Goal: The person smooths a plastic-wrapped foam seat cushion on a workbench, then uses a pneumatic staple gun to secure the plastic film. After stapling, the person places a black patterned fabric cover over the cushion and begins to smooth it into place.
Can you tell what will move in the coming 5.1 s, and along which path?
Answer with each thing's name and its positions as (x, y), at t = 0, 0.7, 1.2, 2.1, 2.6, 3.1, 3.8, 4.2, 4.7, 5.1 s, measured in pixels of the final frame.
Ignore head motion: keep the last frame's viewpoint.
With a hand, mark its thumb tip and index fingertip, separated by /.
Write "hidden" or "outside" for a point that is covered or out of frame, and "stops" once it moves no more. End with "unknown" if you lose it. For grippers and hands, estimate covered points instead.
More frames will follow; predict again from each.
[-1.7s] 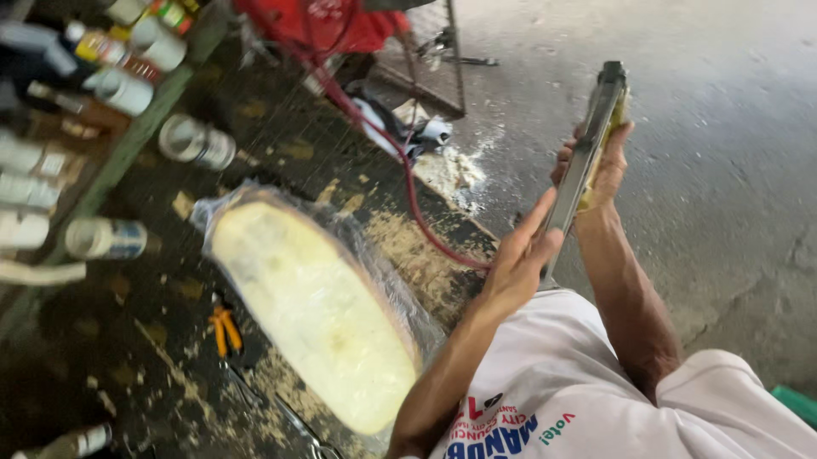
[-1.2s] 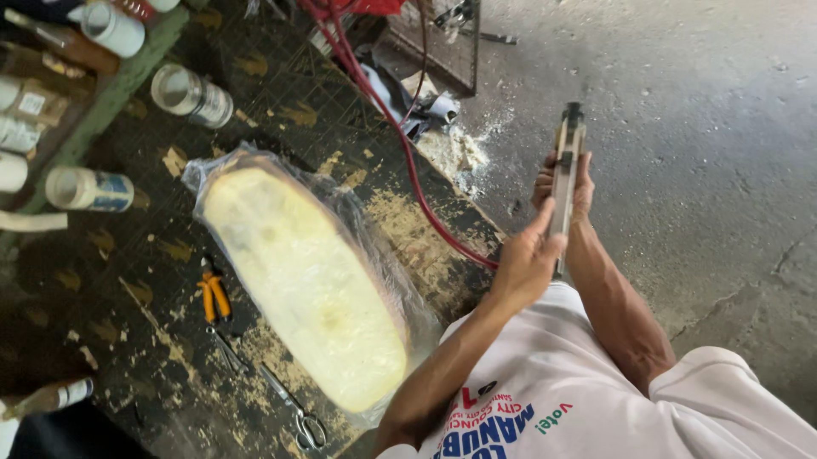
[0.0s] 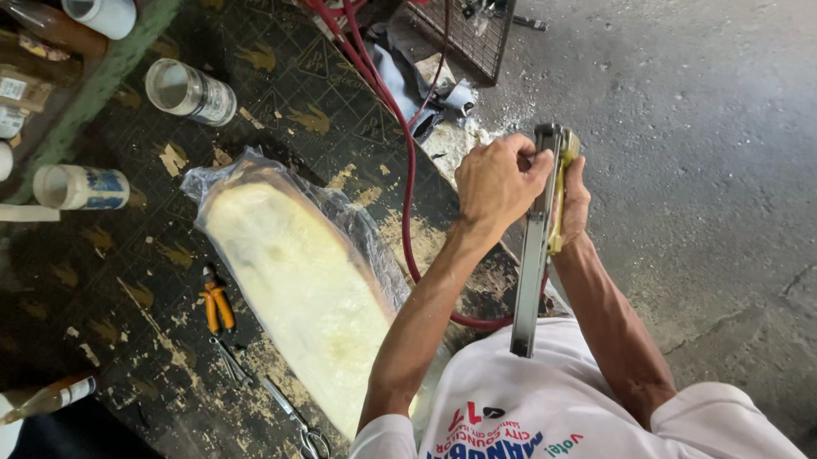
pneumatic staple gun: (546, 204) (532, 209) (597, 170) (605, 145) (600, 135) (590, 141) (574, 160) (578, 192) (582, 216) (560, 227)
strip of staples: hidden hidden hidden hidden hidden hidden (235, 135) (550, 211) (588, 269) (559, 267)
left hand: (545, 157)/(532, 158) (515, 145)/(510, 157) (266, 132)/(273, 140) (232, 133)/(230, 129) (229, 106)/(226, 103) (227, 104)/(223, 103) (219, 154)/(216, 147) (530, 210)/(534, 196) (564, 249)/(583, 249) (537, 253)/(548, 246)
right hand: (585, 161)/(538, 153) (561, 162)/(520, 175) (643, 144)/(588, 151) (613, 132)/(583, 143) (617, 133)/(587, 145) (607, 140)/(580, 155) (606, 137)/(561, 156) (619, 163)/(561, 173) (626, 176)/(579, 188) (602, 188)/(552, 201)

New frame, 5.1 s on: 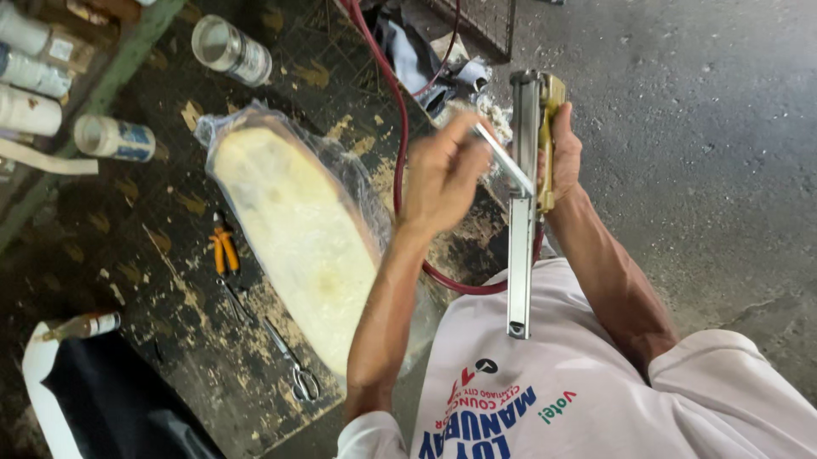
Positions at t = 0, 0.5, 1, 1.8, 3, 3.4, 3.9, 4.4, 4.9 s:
pneumatic staple gun: (532, 153) (537, 155) (533, 158) (536, 137) (411, 168) (404, 188) (382, 221) hidden hidden
plastic-wrapped foam seat cushion: (300, 240) (300, 240) (300, 240) (300, 240) (313, 235) (315, 222) (314, 210) stops
left hand: (482, 144)/(493, 138) (500, 150)/(498, 130) (514, 151)/(505, 156) (599, 277)/(545, 194) (354, 344)/(329, 377) (335, 370)/(344, 352) (338, 343)/(344, 339) (310, 315)/(285, 327) (364, 295)/(317, 310)
right hand: (572, 108)/(525, 127) (577, 110)/(521, 127) (572, 115)/(523, 124) (577, 103)/(545, 124) (427, 186)/(406, 156) (427, 198)/(400, 176) (383, 236)/(365, 202) (363, 251)/(353, 214) (296, 244)/(281, 206)

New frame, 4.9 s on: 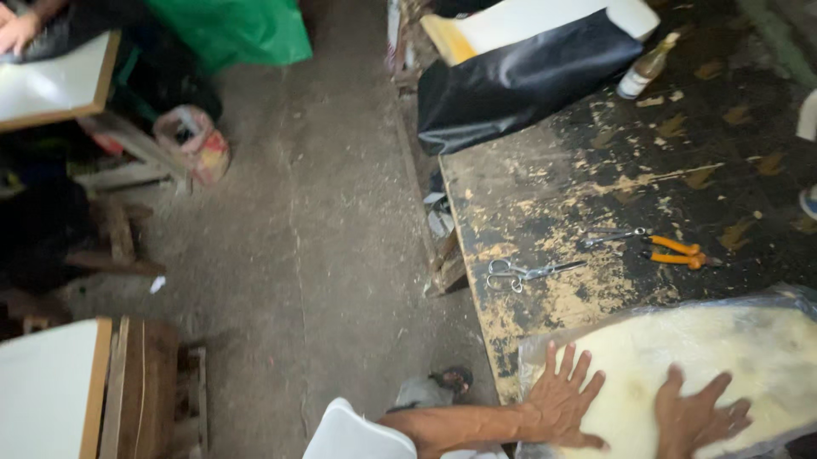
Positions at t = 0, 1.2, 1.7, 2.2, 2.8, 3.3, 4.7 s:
plastic-wrapped foam seat cushion: (683, 380) (711, 406) (689, 385) (701, 387) (701, 398) (698, 389) (680, 402)
left hand: (606, 449)/(599, 372) (646, 432)/(653, 375) (637, 444)/(640, 386) (617, 457)/(619, 390) (810, 331)/(804, 320) (799, 315)/(771, 317) (746, 454)/(742, 427)
right hand: (674, 370)/(730, 377) (681, 349)/(737, 367) (773, 333)/outside (782, 341)/outside outside (812, 375)/outside outside

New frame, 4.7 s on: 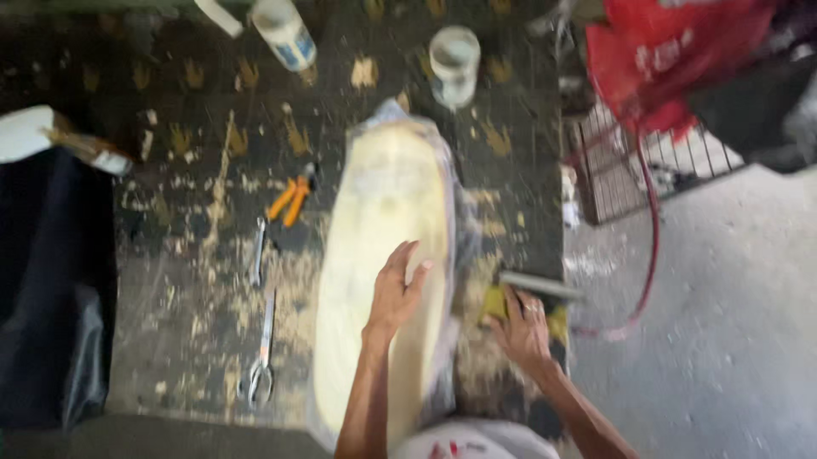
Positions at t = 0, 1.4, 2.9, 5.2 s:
pneumatic staple gun: (530, 300) outside outside outside
red air hose: (654, 249) (654, 249) (654, 249) (502, 304)
left hand: (424, 265)/(414, 245) outside outside (684, 94)/(666, 95)
right hand: (486, 316)/(506, 280) outside outside outside

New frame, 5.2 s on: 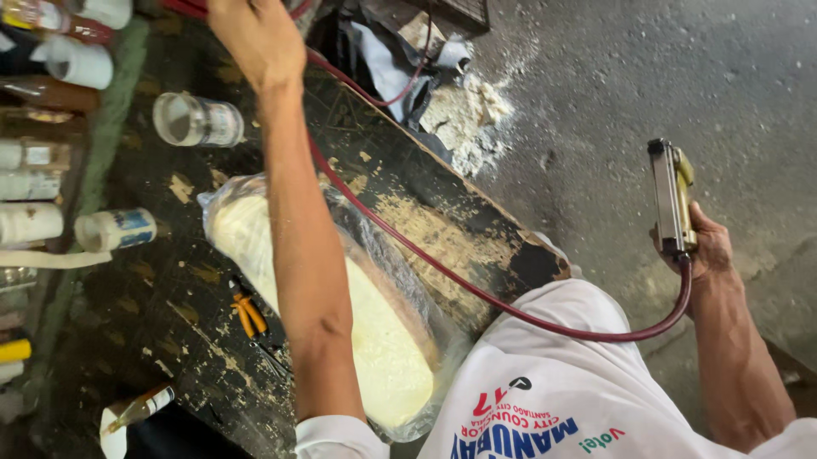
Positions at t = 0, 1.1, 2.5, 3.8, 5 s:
pneumatic staple gun: (673, 198) (599, 137) (608, 141) (574, 79) (552, 104)
red air hose: (396, 236) (399, 355) (407, 262) (314, 233) (314, 233)
left hand: outside outside/(265, 7) (335, 112)/(331, 102) (587, 229)/(563, 153) (603, 313)/(506, 149)
right hand: (696, 196)/(666, 192) (637, 132)/(609, 140) (642, 147)/(619, 151) (609, 77)/(555, 91) (608, 93)/(551, 97)

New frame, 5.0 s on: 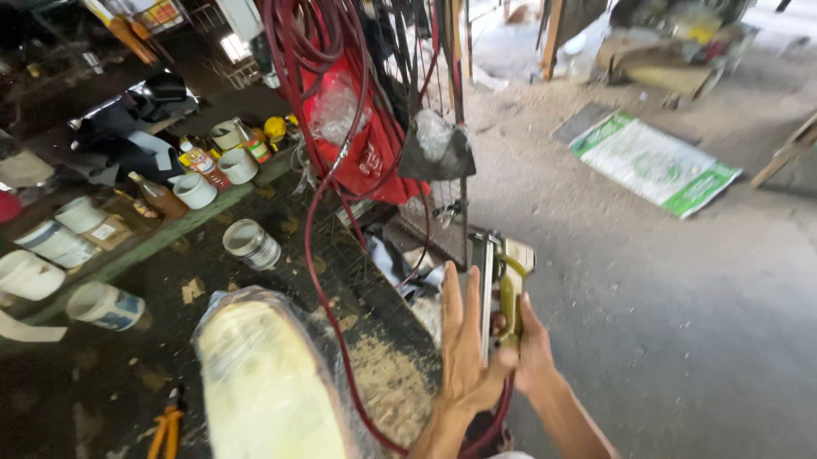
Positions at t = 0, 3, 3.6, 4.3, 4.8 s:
pneumatic staple gun: (500, 293) (409, 375) (409, 375) (409, 375) hidden
plastic-wrapped foam seat cushion: (274, 402) (272, 430) (237, 450) (249, 440) outside
left hand: (511, 357)/(471, 277) (298, 405)/(251, 415) outside outside outside

